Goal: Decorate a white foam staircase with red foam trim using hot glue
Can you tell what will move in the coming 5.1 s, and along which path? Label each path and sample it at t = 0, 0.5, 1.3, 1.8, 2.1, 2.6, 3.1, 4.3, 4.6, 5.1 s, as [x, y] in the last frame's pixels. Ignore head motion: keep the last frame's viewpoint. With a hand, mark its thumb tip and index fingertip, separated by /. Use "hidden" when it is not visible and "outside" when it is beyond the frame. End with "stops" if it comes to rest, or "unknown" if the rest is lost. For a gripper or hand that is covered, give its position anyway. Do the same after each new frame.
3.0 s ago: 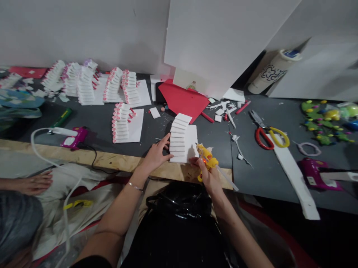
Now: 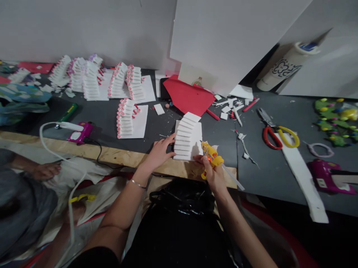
yellow hot glue gun: [212, 156] [212, 155] [209, 155] [211, 154] [210, 153] [210, 154] [213, 155] [322, 84] [242, 118] [244, 126]
left hand: [174, 153]/[176, 134] [174, 153]/[176, 135] [173, 150]/[178, 145] [185, 162]/[186, 154] [184, 163]/[186, 154] [184, 163]/[186, 154] [183, 163]/[185, 154] [221, 182]/[222, 176] [178, 142]/[173, 134] [173, 124]/[171, 127]
right hand: [202, 157]/[197, 158] [203, 157]/[196, 159] [202, 156]/[193, 158] [201, 156]/[194, 157] [201, 156]/[193, 157] [201, 156]/[192, 157] [206, 156]/[196, 155] [279, 105]/[298, 109] [240, 126]/[246, 119] [201, 140]/[199, 136]

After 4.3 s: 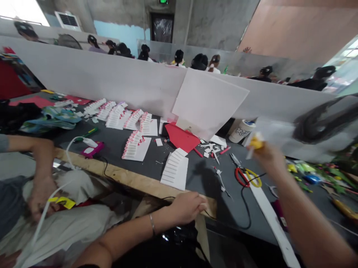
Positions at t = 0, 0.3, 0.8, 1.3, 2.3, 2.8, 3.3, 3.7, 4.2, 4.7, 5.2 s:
white foam staircase: [175, 169] [176, 167] [177, 172] [176, 170] [175, 159] [175, 166] [177, 166] [179, 163] [181, 165] stops
yellow hot glue gun: [256, 143] [222, 159] [224, 165] stops
left hand: [203, 208]/[205, 203] [172, 167]/[169, 161] [171, 153]/[169, 156] [174, 151]/[174, 153] [174, 139]/[176, 140] unknown
right hand: [239, 152]/[249, 156] [221, 164]/[225, 160] [190, 170]/[189, 167] [190, 165]/[194, 163] [184, 164]/[186, 162] [188, 165]/[191, 161] [191, 167]/[191, 163] [191, 167]/[191, 163] [198, 160]/[198, 156] [188, 152]/[190, 154] [188, 152]/[189, 154]

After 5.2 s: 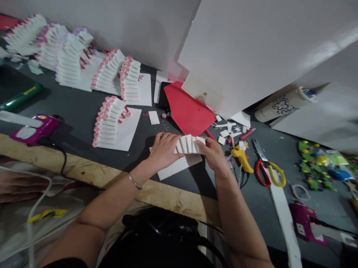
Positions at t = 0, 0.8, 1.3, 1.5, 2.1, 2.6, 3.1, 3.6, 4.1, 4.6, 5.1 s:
white foam staircase: [180, 153] [178, 155] [179, 156] [178, 155] [178, 156] [180, 154] [189, 151] [187, 151] [168, 144] stops
left hand: [182, 154]/[182, 139] [163, 172]/[165, 167] [165, 182]/[169, 177] [164, 181]/[168, 176] [167, 184]/[170, 176] [170, 186]/[175, 176] [193, 191]/[192, 175] [191, 193]/[190, 175] [189, 190]/[186, 174] [187, 187]/[188, 173] [185, 189]/[187, 175]
right hand: [196, 140]/[196, 139] [210, 139]/[205, 143] [199, 156]/[200, 157] [200, 156]/[202, 157] [209, 141]/[200, 141] [214, 136]/[201, 138] [221, 132]/[210, 134] [216, 133]/[208, 136] [214, 133]/[213, 135] [261, 136]/[254, 137] [215, 141]/[213, 141]

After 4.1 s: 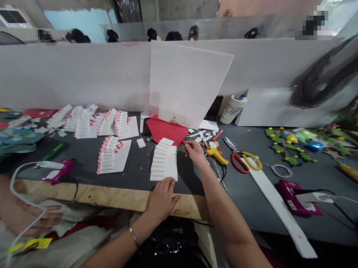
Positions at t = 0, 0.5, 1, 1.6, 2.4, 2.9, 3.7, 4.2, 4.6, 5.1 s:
red foam sheet: [166, 130] [166, 130] [166, 130] [166, 130] [166, 130] [164, 132] [184, 109] [195, 200] [280, 192] [188, 185]
left hand: [179, 195]/[174, 181] [176, 192]/[175, 179] [175, 194]/[174, 182] [174, 182]/[175, 182] [196, 190]/[190, 192] [197, 192]/[191, 194] [194, 187]/[194, 188] [171, 167]/[178, 175] [147, 184]/[152, 182] [165, 208]/[166, 192]
right hand: [184, 142]/[185, 144] [215, 135]/[214, 137] [192, 149]/[191, 149] [188, 156]/[189, 159] [212, 144]/[211, 145] [176, 144]/[170, 140] [204, 111]/[207, 113] [239, 194]/[238, 192] [303, 213]/[310, 209] [193, 217]/[184, 207]

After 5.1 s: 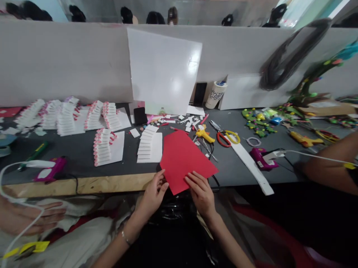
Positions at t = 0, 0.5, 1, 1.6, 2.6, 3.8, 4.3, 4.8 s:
white foam staircase: [150, 144] [150, 144] [150, 144] [150, 144] [150, 144] [147, 148] [144, 148] [144, 148]
yellow hot glue gun: [205, 136] [205, 136] [205, 136] [205, 136] [205, 136] [205, 136] [205, 136] [205, 124]
red foam sheet: [185, 160] [179, 171] [177, 176] [175, 169] [190, 164] [228, 159] [237, 134] [226, 127]
left hand: [167, 182]/[165, 172] [158, 180]/[161, 177] [148, 170]/[153, 164] [164, 196]/[168, 191] [162, 177]/[159, 165] [144, 162]/[124, 150] [136, 159]/[119, 152] [137, 160]/[126, 152]
right hand: [191, 185]/[183, 178] [206, 188]/[198, 182] [195, 199]/[186, 196] [175, 195]/[171, 194] [210, 182]/[198, 170] [252, 182]/[252, 169] [250, 135]/[268, 127] [207, 129]/[207, 130]

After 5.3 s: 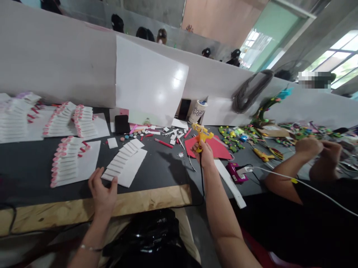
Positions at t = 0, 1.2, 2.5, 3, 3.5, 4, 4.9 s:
yellow hot glue gun: [202, 137] [194, 144] [175, 143] [177, 144] [177, 144] [178, 140] [202, 151]
red foam sheet: [213, 148] [213, 148] [213, 148] [221, 150] [179, 215] [154, 213] [157, 147]
left hand: [116, 177]/[105, 168] [115, 177]/[106, 168] [135, 182]/[134, 173] [155, 190]/[161, 183] [156, 233]/[169, 223] [122, 247]/[127, 226] [130, 143]/[131, 128]
right hand: [201, 139]/[199, 143] [187, 155]/[190, 151] [180, 149]/[182, 141] [204, 148]/[203, 148] [193, 178]/[186, 176] [182, 147]/[182, 144] [204, 158]/[203, 153]

